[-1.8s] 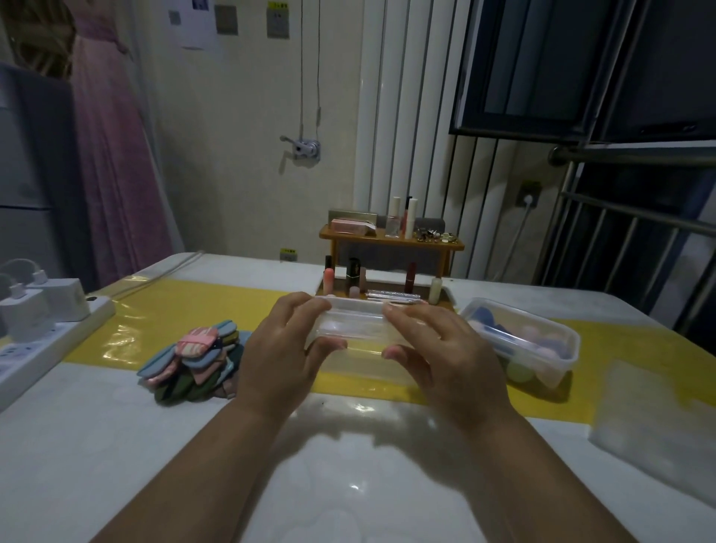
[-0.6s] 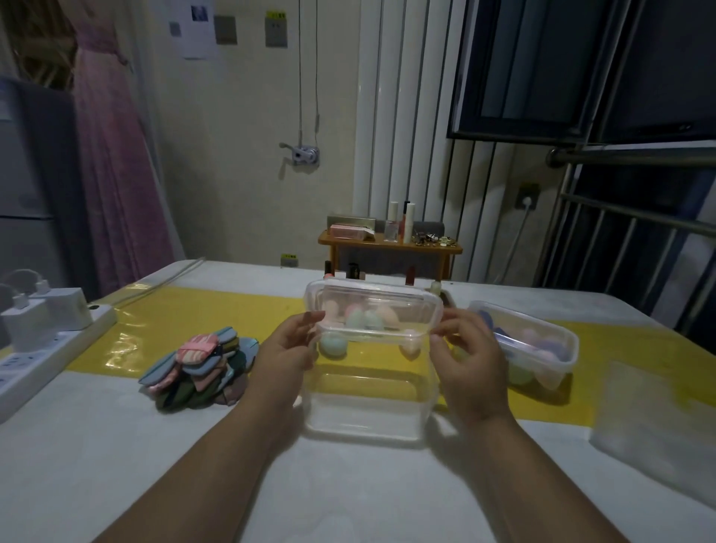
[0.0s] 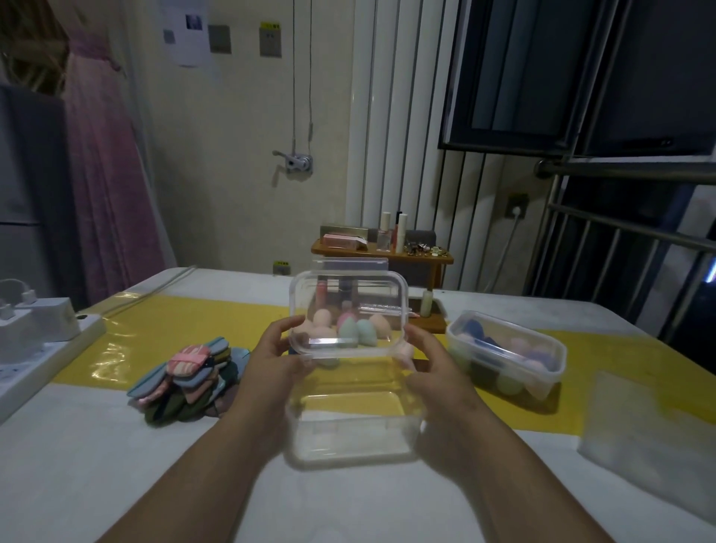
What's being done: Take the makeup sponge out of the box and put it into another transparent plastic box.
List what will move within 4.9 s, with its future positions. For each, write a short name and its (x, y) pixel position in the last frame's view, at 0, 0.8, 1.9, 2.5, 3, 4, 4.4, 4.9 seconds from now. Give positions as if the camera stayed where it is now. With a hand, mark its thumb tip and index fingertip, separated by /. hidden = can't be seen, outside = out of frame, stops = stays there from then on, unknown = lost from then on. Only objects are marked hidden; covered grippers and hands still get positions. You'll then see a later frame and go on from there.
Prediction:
clear plastic box with hinged lid: (352, 386) (343, 384) (341, 384) (342, 386) (341, 387) (329, 379) stops
pale pink makeup sponge: (404, 353) (406, 345) (292, 380) (289, 386) (280, 380) stops
left hand: (317, 365)/(313, 316) (290, 359)/(294, 316) (283, 359)/(294, 315) (280, 358)/(294, 315) (284, 360)/(296, 316) (265, 361)/(273, 312) (262, 358)/(267, 309) (262, 357)/(266, 309)
right hand: (397, 372)/(395, 326) (404, 335)/(398, 331) (306, 382)/(317, 374) (307, 390)/(307, 385) (322, 381)/(310, 385) (397, 345)/(389, 329) (351, 344)/(362, 315) (364, 340)/(373, 332)

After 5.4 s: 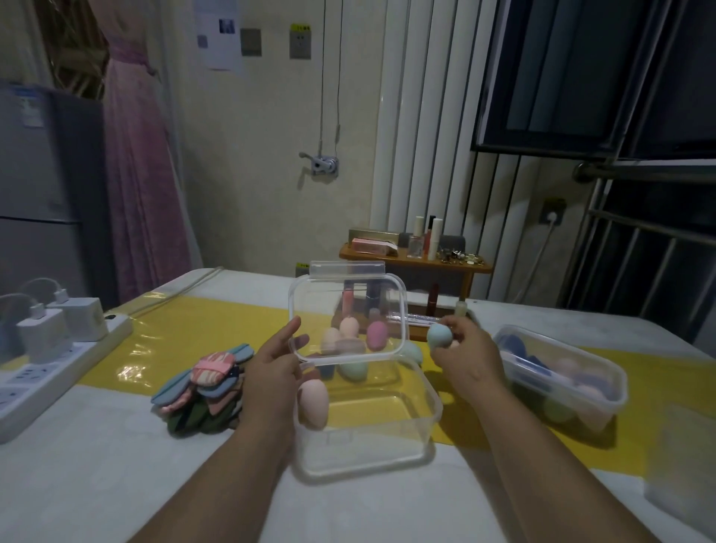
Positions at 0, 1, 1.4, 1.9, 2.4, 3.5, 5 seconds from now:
light teal makeup sponge: (440, 336) (350, 400) stops
peach makeup sponge: (409, 339) (409, 339) (409, 339) (409, 339) hidden (442, 355) (372, 397)
right hand: (436, 346)/(438, 318) (350, 390)/(360, 381) (342, 389)/(349, 381) (349, 382)/(350, 378) (446, 338)/(432, 327) (440, 352)/(439, 356) (371, 375)/(369, 368)

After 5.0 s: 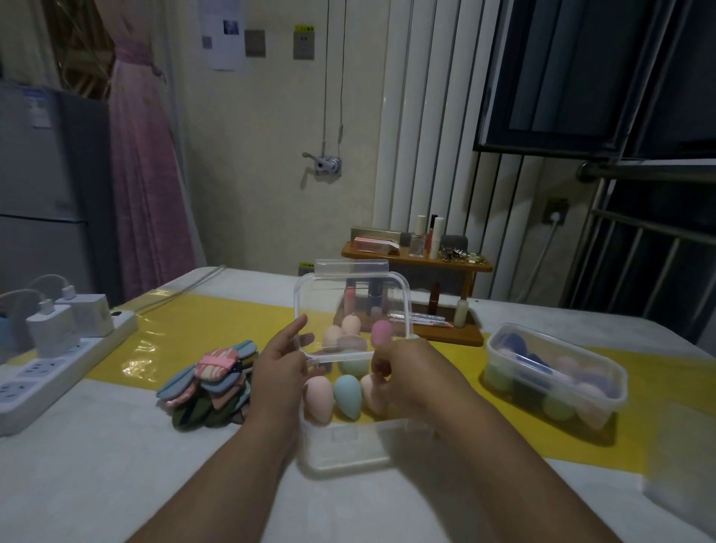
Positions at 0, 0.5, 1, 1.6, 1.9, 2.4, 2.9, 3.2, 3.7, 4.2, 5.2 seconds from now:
clear plastic box with hinged lid: (365, 393) (365, 392) (365, 392) (359, 392) (359, 394) (359, 393) (359, 393) (360, 392) (360, 393) (360, 392) (381, 400)
mint green makeup sponge: (423, 346) (423, 346) (423, 346) (423, 346) (416, 345) (434, 334) (401, 359) (399, 372) (397, 379) (396, 384) (467, 411)
left hand: (300, 364)/(308, 317) (299, 364)/(309, 316) (300, 364)/(308, 316) (294, 364)/(303, 315) (294, 364)/(301, 315) (293, 366)/(301, 316) (293, 363)/(301, 316) (293, 364)/(302, 316) (292, 365)/(301, 317) (293, 365)/(301, 317) (323, 367)/(330, 319)
right hand: (372, 372)/(370, 365) (374, 372)/(373, 367) (404, 362)/(391, 362) (392, 380)/(403, 342) (397, 372)/(403, 350) (423, 334)/(434, 312) (398, 359)/(403, 348) (402, 372)/(392, 346) (394, 367)/(392, 359) (389, 372)/(389, 361) (430, 360)/(408, 336)

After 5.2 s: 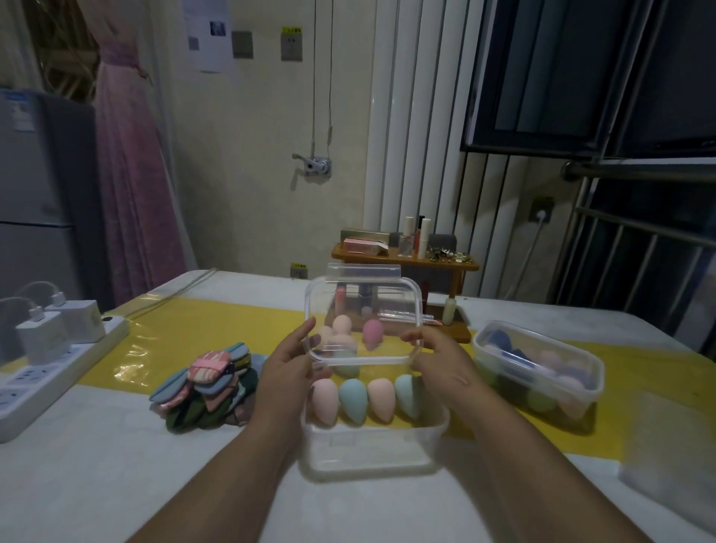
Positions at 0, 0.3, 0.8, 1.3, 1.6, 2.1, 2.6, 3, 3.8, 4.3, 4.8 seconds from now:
clear plastic box with hinged lid: (370, 397) (396, 400) (417, 397) stops
mint green makeup sponge: (346, 365) (346, 365) (345, 353) (344, 340) (371, 375) (372, 405) (371, 413) (373, 411) (370, 411) (364, 413) (364, 413)
left hand: (314, 366)/(320, 320) (338, 355)/(331, 329) (369, 357)/(363, 355) (342, 328)/(341, 329) (374, 365)/(396, 348) (388, 386)/(389, 385) (386, 393)/(376, 390) (378, 404)/(382, 394) (371, 392)/(375, 388) (323, 354)/(318, 316) (316, 358)/(317, 345)
right hand: (417, 357)/(396, 335) (440, 367)/(426, 336) (466, 371)/(456, 341) stops

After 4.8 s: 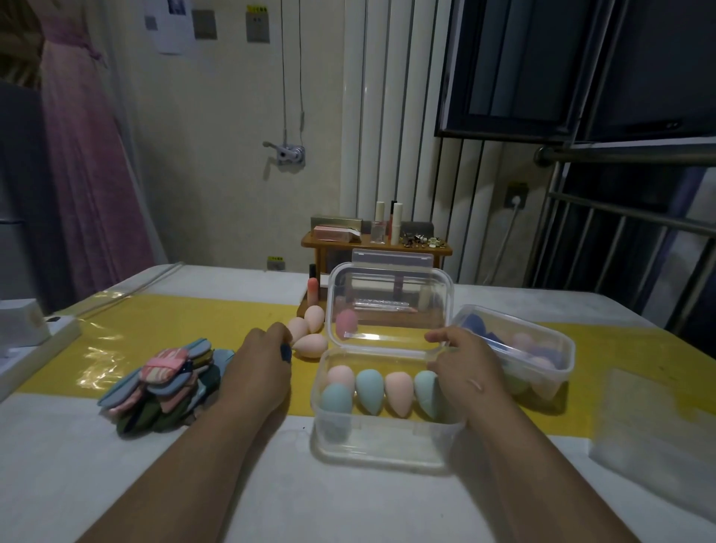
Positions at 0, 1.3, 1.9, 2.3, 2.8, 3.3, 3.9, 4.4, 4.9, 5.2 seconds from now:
dark blue makeup sponge: (286, 353) (375, 401) (373, 407) (369, 411) (371, 421) stops
pale pink makeup sponge: (311, 346) (311, 346) (311, 346) (311, 346) (311, 346) (314, 349) (311, 323) (395, 387) (398, 408) (396, 410)
left hand: (284, 351)/(286, 337) (373, 399)/(385, 382) (381, 396)/(373, 384) (373, 386)/(371, 383) (301, 335)/(320, 318) (320, 350)/(317, 330) (322, 322)/(307, 318) (408, 378)/(395, 366) (397, 401)/(398, 388) (396, 398)/(399, 384)

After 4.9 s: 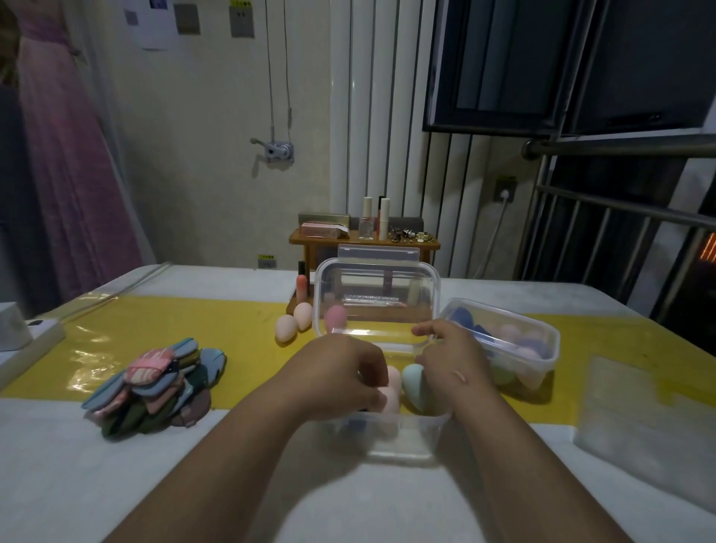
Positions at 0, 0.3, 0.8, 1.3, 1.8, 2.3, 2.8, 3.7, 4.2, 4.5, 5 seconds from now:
pale pink makeup sponge: (286, 328) (286, 328) (286, 328) (286, 328) (286, 328) (284, 325) (318, 316) (421, 386) (424, 395) (426, 403) (422, 407)
left hand: (384, 394)/(385, 382) (383, 392)/(387, 378) (388, 391)/(389, 375) (364, 352)/(370, 343) (287, 351)/(283, 324) (306, 350)/(295, 326) (318, 309)/(327, 291) (398, 387)/(414, 368) (410, 384)/(431, 369) (417, 400)/(426, 382) (411, 402)/(419, 388)

